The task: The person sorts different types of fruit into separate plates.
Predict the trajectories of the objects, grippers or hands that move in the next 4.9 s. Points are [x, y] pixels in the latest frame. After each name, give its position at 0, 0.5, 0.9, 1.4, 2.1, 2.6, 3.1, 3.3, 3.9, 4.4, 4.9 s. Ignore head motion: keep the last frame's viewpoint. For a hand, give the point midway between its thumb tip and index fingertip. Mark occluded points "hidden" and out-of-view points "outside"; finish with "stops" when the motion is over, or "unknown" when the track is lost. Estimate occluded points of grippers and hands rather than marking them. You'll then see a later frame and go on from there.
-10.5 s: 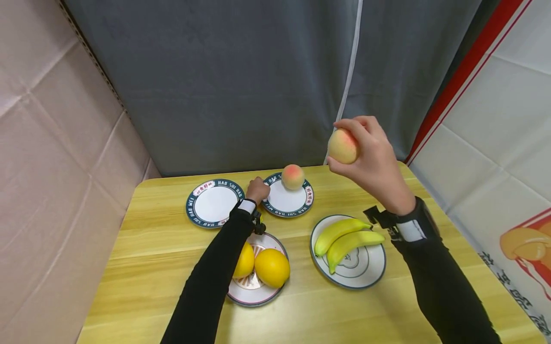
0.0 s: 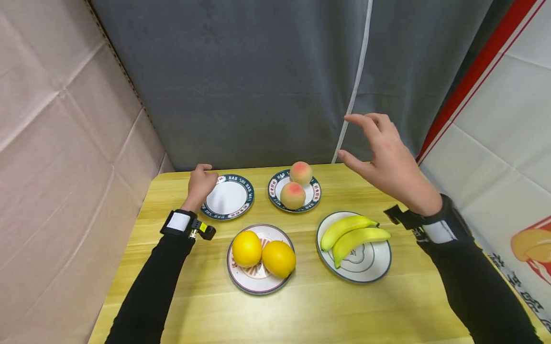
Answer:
yellow banana: [357, 239] [357, 239] [357, 239] [357, 239] [352, 236] [351, 237] [350, 242] [350, 244] [349, 248] stops
left hand: [212, 170] [200, 184] [199, 190] stops
right hand: [348, 137] [367, 158] [367, 177] [360, 205] [360, 237] [357, 242] [352, 246] [351, 247] [349, 253] [351, 254] [353, 255]

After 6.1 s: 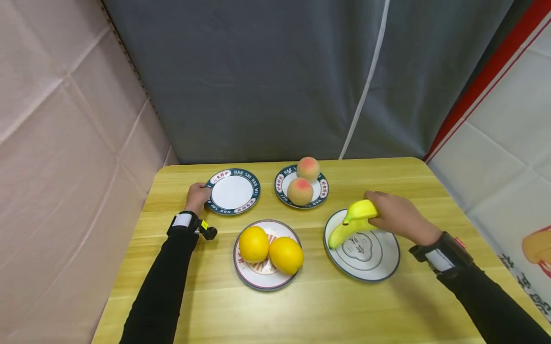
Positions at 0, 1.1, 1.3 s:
yellow banana: [367, 208] [354, 160] [345, 154]
right hand: [372, 215] [355, 168] [345, 160]

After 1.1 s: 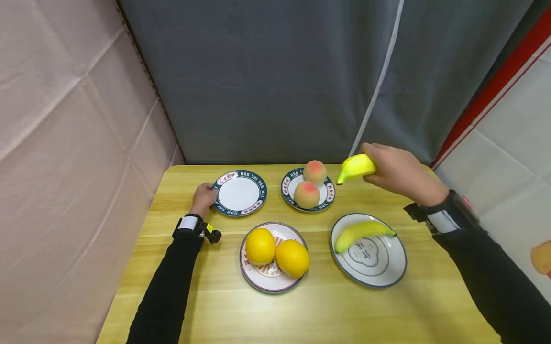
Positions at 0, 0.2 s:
right hand: [364, 172] [355, 164]

